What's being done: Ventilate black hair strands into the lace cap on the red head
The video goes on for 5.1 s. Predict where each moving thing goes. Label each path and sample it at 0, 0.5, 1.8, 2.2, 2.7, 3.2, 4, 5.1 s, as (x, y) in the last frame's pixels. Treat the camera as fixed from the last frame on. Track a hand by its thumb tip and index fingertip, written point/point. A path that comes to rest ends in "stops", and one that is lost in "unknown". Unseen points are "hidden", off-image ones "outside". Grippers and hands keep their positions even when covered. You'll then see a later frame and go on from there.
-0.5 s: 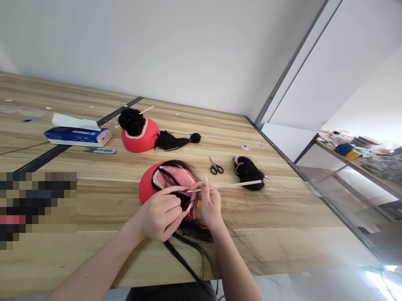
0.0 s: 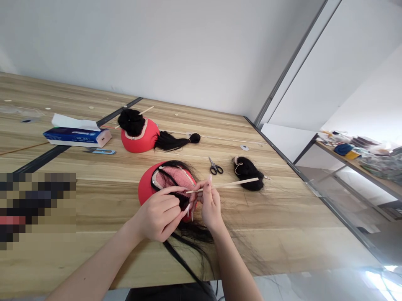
wooden-handled ventilating needle: (222, 186) (221, 185) (220, 183) (220, 182) (217, 181) (217, 181) (218, 181) (214, 179)
long bundle of black hair strands: (171, 250) (166, 241) (157, 251) (156, 247) (159, 257) (166, 278) (168, 273) (169, 275)
left hand: (181, 210)/(178, 224) (151, 185)/(149, 208) (180, 202)/(175, 209) (184, 199)/(181, 203) (180, 212)/(180, 218) (192, 239)/(185, 251) (188, 218)/(180, 239) (189, 219)/(185, 239)

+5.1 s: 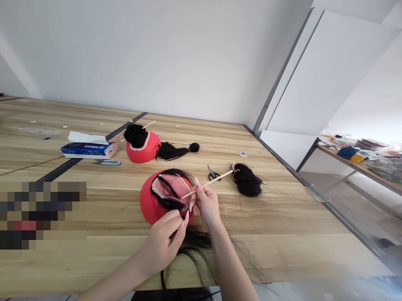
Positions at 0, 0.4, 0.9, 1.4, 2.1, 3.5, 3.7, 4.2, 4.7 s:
wooden-handled ventilating needle: (208, 184) (207, 181) (204, 176) (202, 173) (205, 176) (206, 177) (205, 177) (209, 178) (209, 180)
right hand: (196, 184)/(193, 195) (192, 186)/(192, 193) (189, 185)/(189, 192) (188, 182)/(190, 190) (193, 181)/(191, 188) (188, 185)/(192, 191) (190, 182)/(193, 190) (198, 181)/(196, 188) (200, 181)/(197, 187)

